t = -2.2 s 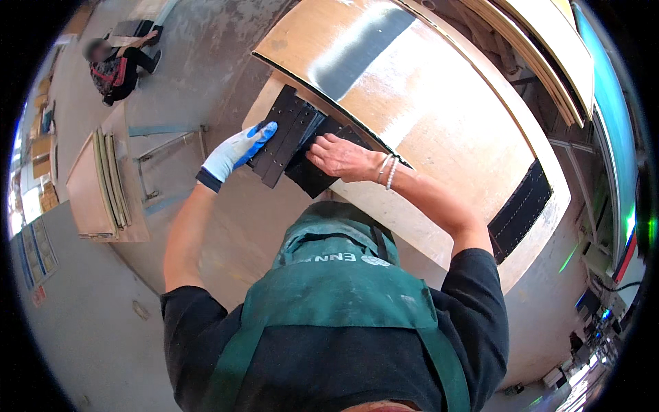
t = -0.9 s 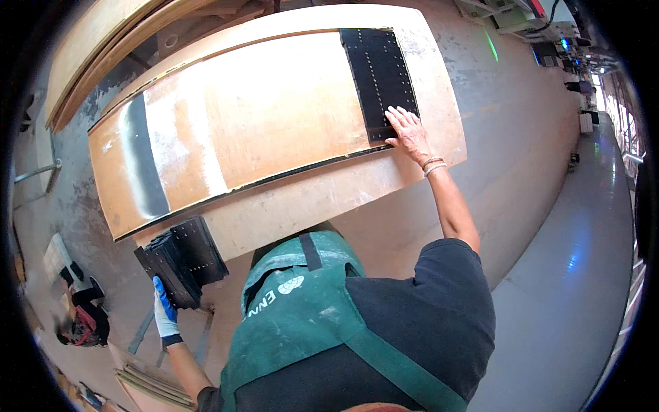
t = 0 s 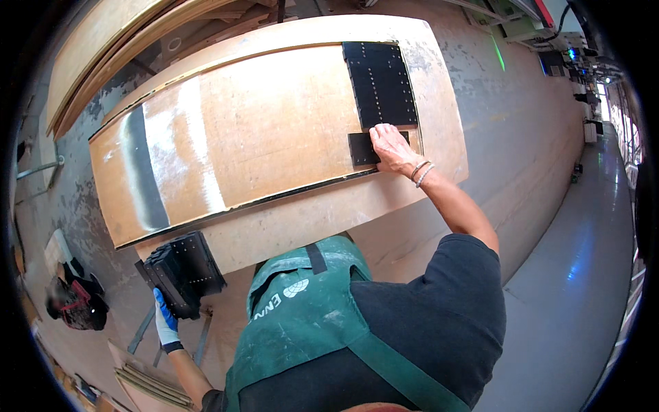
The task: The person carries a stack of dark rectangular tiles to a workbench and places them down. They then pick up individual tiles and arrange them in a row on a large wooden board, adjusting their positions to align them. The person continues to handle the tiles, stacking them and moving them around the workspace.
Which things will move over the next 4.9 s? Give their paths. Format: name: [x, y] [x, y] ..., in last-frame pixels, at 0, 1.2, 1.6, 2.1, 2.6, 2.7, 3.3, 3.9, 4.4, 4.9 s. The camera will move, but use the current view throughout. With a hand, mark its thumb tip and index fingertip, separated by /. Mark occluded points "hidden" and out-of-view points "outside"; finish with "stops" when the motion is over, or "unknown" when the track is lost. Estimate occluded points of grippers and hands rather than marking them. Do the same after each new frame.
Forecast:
small bunch of black tiles: [377, 145] [352, 133] [187, 291] [177, 305] hidden hidden hidden hidden hidden hidden
small bunch of black tiles: [375, 64] [375, 64] [375, 64] [375, 64] [375, 64] [375, 64] [367, 93] [354, 55] [362, 72] [207, 259]
left hand: [155, 291]/[165, 282] [158, 288]/[166, 280] [160, 283]/[172, 278] [161, 279]/[173, 273] [160, 287]/[162, 274] [158, 287]/[162, 276] [152, 290]/[162, 282] [160, 307]/[162, 296] [168, 295]/[163, 287] [159, 282]/[168, 276]
right hand: [383, 157]/[377, 137] [378, 138]/[366, 107] [212, 270]/[199, 275] [207, 275]/[201, 276] [276, 159]/[261, 147] [332, 118]/[331, 89] [376, 117]/[373, 80] [369, 68]/[363, 43] [373, 89]/[373, 64] [227, 234]/[196, 245]

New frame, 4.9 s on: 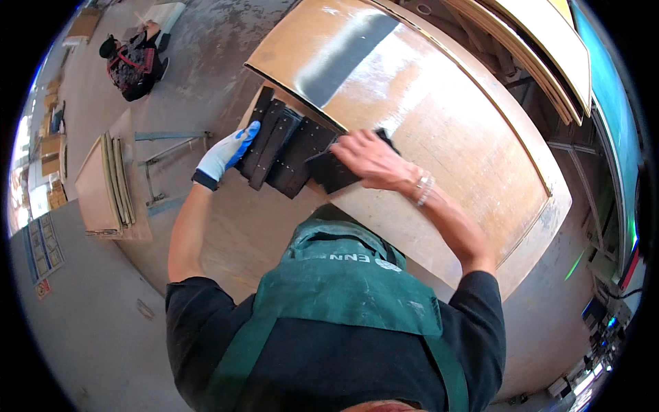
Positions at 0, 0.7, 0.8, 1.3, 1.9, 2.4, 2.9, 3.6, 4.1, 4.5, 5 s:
large stack of black tiles: [280, 149] [279, 148] [278, 148] [287, 147] [277, 148] [262, 159] [259, 166] [253, 162] [255, 163] stops
small bunch of black tiles: [340, 167] [294, 158] [293, 158] hidden hidden hidden hidden hidden hidden hidden hidden
small bunch of black tiles: hidden hidden hidden hidden hidden hidden [603, 74] [603, 74] [590, 81] [580, 77] [583, 85]
long rimmed plywood tray: [553, 41] [553, 41] [553, 41] [553, 41] [553, 41] outside outside stops
left hand: [254, 126]/[257, 131] [260, 128]/[261, 109] [257, 127]/[261, 111] [255, 124]/[260, 112] [241, 127]/[242, 112] [228, 161]/[228, 144] [221, 166]/[228, 151] [217, 162]/[223, 147] [216, 168]/[223, 150] [218, 155]/[237, 147] [227, 156]/[234, 150]
right hand: [363, 170]/[338, 147] [311, 168]/[299, 160] [309, 171]/[295, 162] [393, 147]/[400, 129] [529, 67]/[536, 70] [536, 35]/[534, 37] [535, 25]/[540, 28] [502, 33]/[517, 37] [555, 88]/[568, 79] [557, 96]/[563, 79] [560, 102]/[565, 86]

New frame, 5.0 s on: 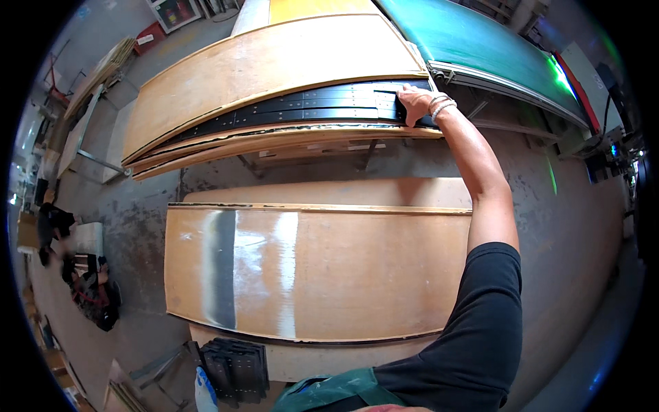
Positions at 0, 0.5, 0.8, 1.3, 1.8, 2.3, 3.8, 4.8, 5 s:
small bunch of black tiles: [408, 105] [380, 97] [372, 100] [307, 104] [307, 124] [298, 145] outside hidden hidden
left hand: [209, 380]/[210, 370] [201, 374]/[200, 371] [202, 375]/[202, 373] [202, 376]/[201, 373] [209, 381]/[206, 374] [205, 371]/[206, 368] [204, 370]/[199, 353] [216, 403]/[221, 383] [236, 397]/[244, 379]
right hand: [411, 125]/[405, 101] [410, 112]/[403, 84] [405, 117]/[398, 90] [336, 116]/[335, 93] [339, 114]/[336, 97] [360, 116]/[340, 91] [233, 377]/[213, 361] [212, 334]/[208, 329] [227, 347]/[225, 338]

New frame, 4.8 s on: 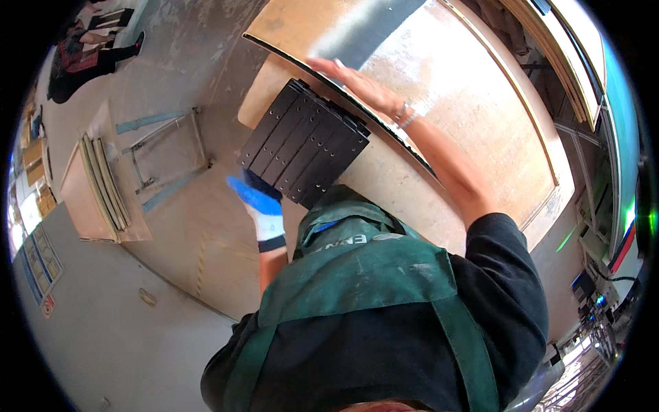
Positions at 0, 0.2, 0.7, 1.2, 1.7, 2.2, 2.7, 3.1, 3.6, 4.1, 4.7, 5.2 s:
large stack of black tiles: [304, 143] [303, 145] [301, 146] [302, 147] [304, 147] [301, 147] [302, 145] [307, 141] [320, 141] [322, 140] [328, 149] [321, 165]
left hand: [230, 175]/[251, 151] [265, 176]/[286, 158] [327, 175]/[318, 159] [243, 159]/[263, 143] [248, 161]/[264, 146] unknown
right hand: [335, 69]/[310, 67] [343, 95]/[321, 90] [334, 108]/[318, 95] [302, 75]/[287, 70] [316, 75]/[296, 72] [351, 112]/[338, 103] [358, 107]/[338, 100] [384, 156]/[366, 154] [363, 161]/[347, 144] [365, 157]/[347, 140] [357, 170]/[349, 154] [347, 179]/[344, 173]

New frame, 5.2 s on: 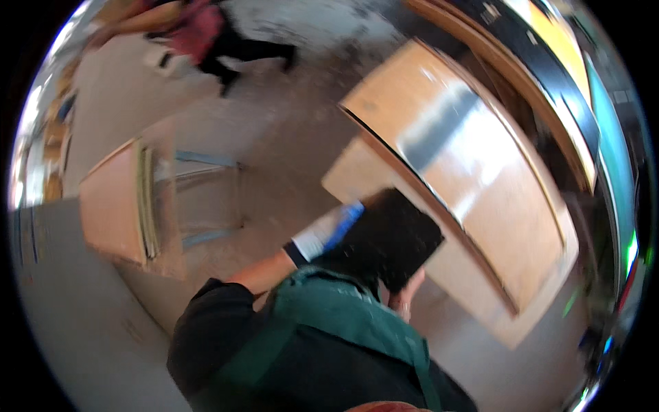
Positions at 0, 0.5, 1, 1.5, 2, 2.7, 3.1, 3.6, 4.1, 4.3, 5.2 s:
large stack of black tiles: [389, 240] [381, 244] [378, 252] [384, 257] [390, 243] [345, 253] [340, 280] [335, 296] [352, 307] [341, 309] [279, 284]
left hand: [352, 213]/[360, 213] [357, 206]/[367, 217] [355, 214]/[364, 229] [357, 224]/[361, 228] [347, 241]/[348, 220] [336, 292]/[313, 279] [330, 324]/[308, 314] [340, 340]/[328, 325] [354, 352]/[340, 332] [338, 351]/[329, 329] [250, 327]/[258, 302]
right hand: [411, 253]/[406, 249] [419, 250]/[400, 239] [407, 260]/[395, 255] [404, 271]/[391, 266] [416, 254]/[402, 253] [373, 219]/[363, 232] [347, 242]/[342, 259] [321, 270]/[324, 287] [312, 276]/[327, 299] [310, 278]/[321, 297] [233, 235]/[249, 251]

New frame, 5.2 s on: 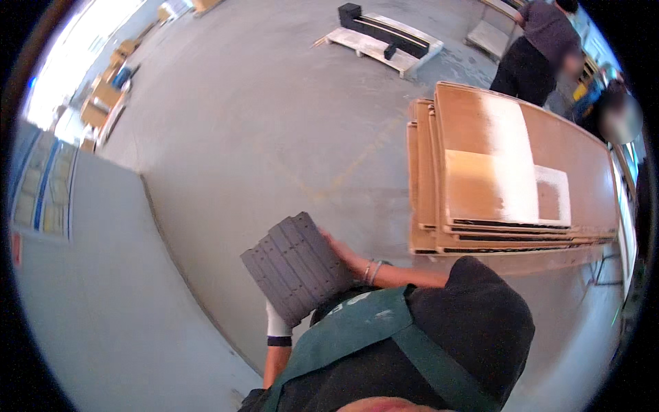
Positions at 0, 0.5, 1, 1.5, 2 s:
large stack of black tiles: [297, 268] [278, 130] [299, 58] [340, 14] [361, 3]
left hand: [252, 276]/[268, 267] [244, 135]/[262, 138] [274, 55]/[287, 59] [323, 14]/[330, 18] outside/[352, 2]
right hand: [309, 220]/[300, 235] [308, 108]/[295, 122] [326, 46]/[309, 55] [354, 12]/[345, 11] [372, 5]/[365, 6]

